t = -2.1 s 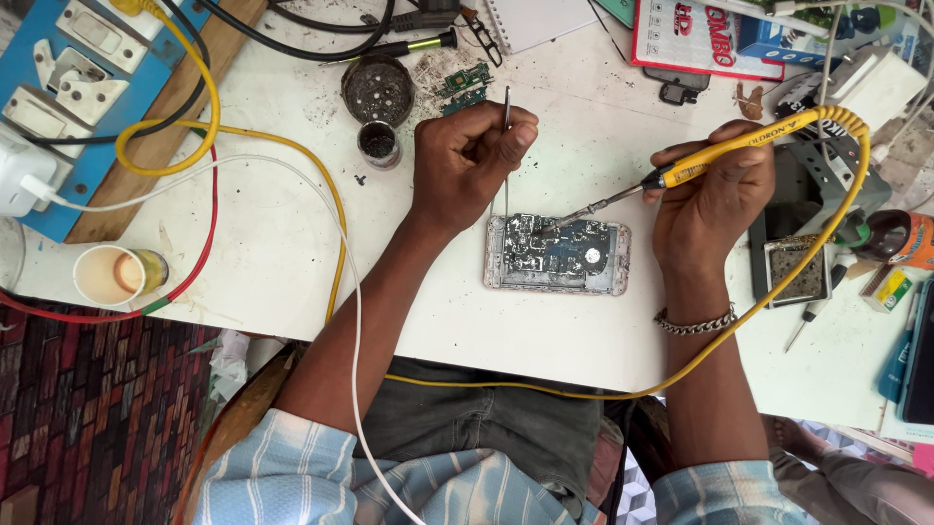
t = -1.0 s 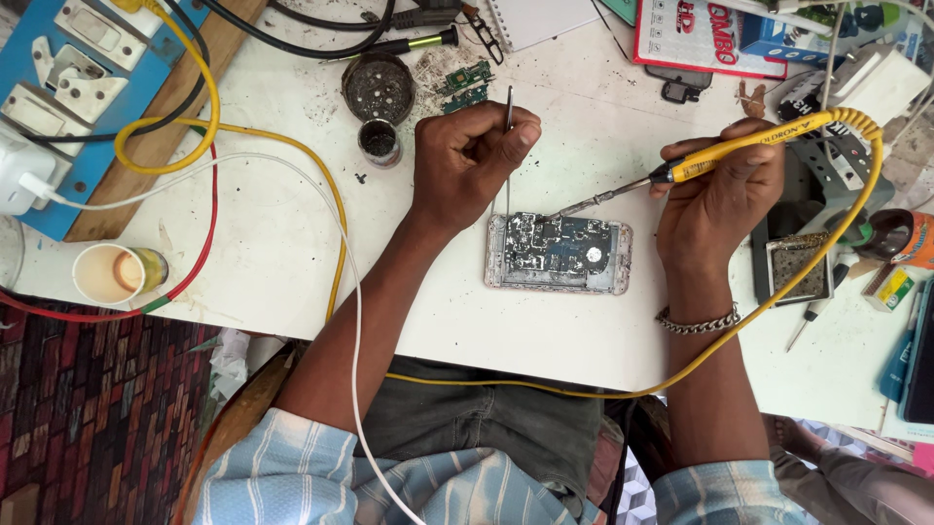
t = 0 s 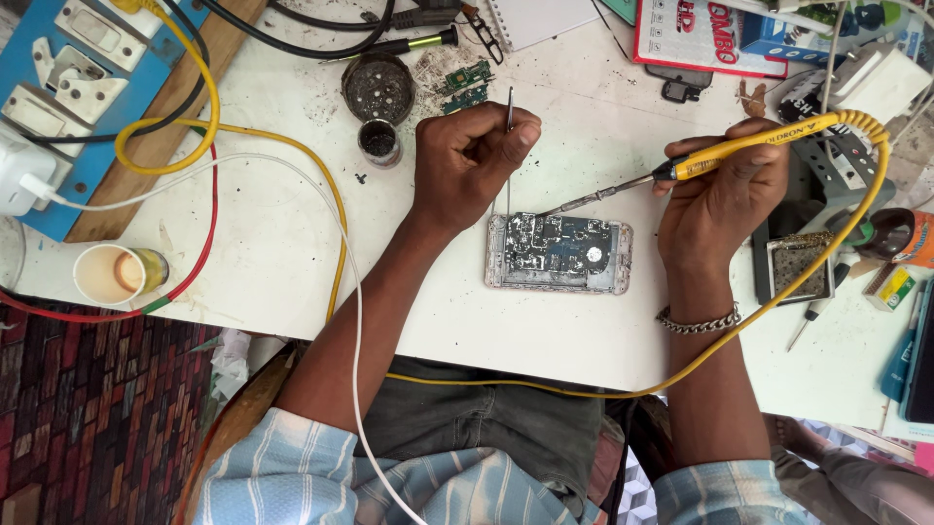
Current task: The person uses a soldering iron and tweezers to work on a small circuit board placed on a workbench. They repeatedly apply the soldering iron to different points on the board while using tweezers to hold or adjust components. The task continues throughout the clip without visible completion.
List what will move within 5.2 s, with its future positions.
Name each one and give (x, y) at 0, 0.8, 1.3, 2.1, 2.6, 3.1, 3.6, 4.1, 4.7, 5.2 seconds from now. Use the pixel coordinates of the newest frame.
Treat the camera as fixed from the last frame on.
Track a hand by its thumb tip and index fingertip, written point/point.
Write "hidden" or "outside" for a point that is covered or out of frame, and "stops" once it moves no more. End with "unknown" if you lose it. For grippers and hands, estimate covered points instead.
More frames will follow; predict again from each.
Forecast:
yellow soldering iron: (696, 163) (693, 164) (690, 164) (690, 164) (693, 165) (741, 164) (764, 166) (739, 171) (721, 176) (720, 175)
left hand: (533, 131)/(532, 136) (534, 131)/(532, 136) (534, 130)/(532, 137) (532, 131)/(531, 134) (533, 131)/(532, 135) (489, 96)/(519, 99) (500, 102)/(521, 106) (502, 102)/(515, 128) (512, 112)/(523, 138) (522, 118)/(527, 147)
right hand: (777, 151)/(731, 141) (772, 150)/(728, 142) (766, 151)/(726, 142) (771, 152)/(728, 142) (771, 152)/(728, 144) (832, 152)/(762, 147) (853, 160)/(778, 156) (841, 152)/(776, 145) (807, 148)/(754, 155) (806, 145)/(752, 157)

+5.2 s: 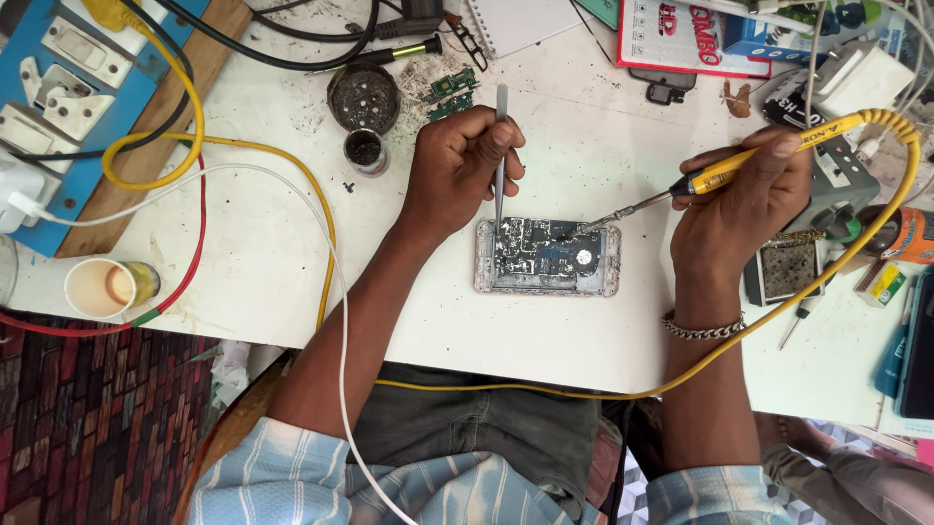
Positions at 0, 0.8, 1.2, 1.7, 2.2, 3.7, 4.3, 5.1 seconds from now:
right hand: (794, 145)/(742, 158) (788, 144)/(740, 154) (790, 144)/(738, 151) (798, 144)/(745, 153) (794, 144)/(743, 155) (825, 137)/(756, 143) (771, 142)/(721, 150) (769, 142)/(721, 152)

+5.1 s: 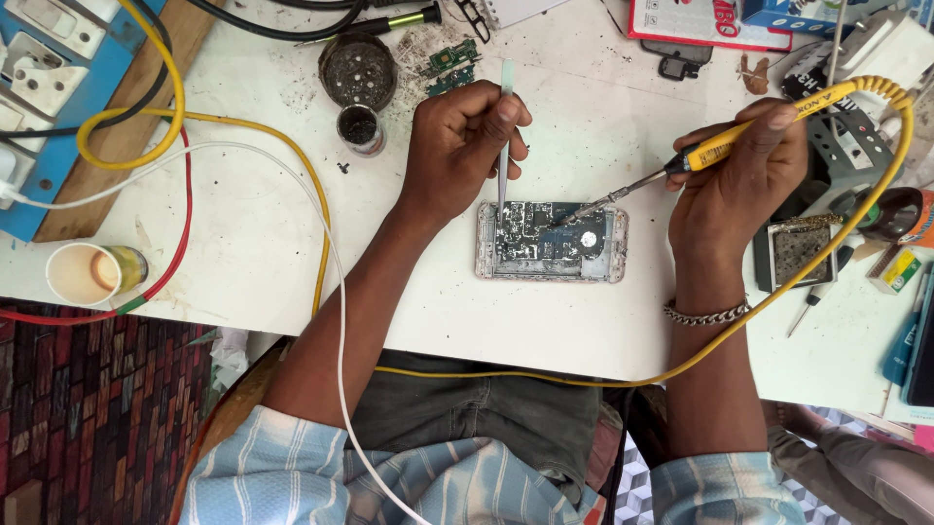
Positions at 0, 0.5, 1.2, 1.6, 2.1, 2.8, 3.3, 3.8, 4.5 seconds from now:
yellow soldering iron: (706, 153) (707, 154) (709, 154) (710, 155) (711, 154) (710, 152) (731, 137) (710, 150) (714, 143)
metal tweezers: (504, 137) (504, 137) (503, 138) (504, 138) (504, 138) (478, 126) hidden hidden hidden
left hand: (512, 104)/(523, 131) (510, 105)/(520, 133) (510, 105)/(521, 132) (510, 106)/(521, 131) (510, 106)/(521, 131) (467, 81)/(495, 107) (520, 441)/(516, 442) (479, 383)/(469, 373) (445, 347)/(429, 335)
right hand: (791, 118)/(737, 128) (795, 118)/(738, 127) (794, 118)/(741, 132) (796, 120)/(741, 130) (798, 119)/(744, 128) (799, 115)/(743, 125) (821, 94)/(767, 101) (793, 112)/(744, 117) (793, 104)/(745, 113)

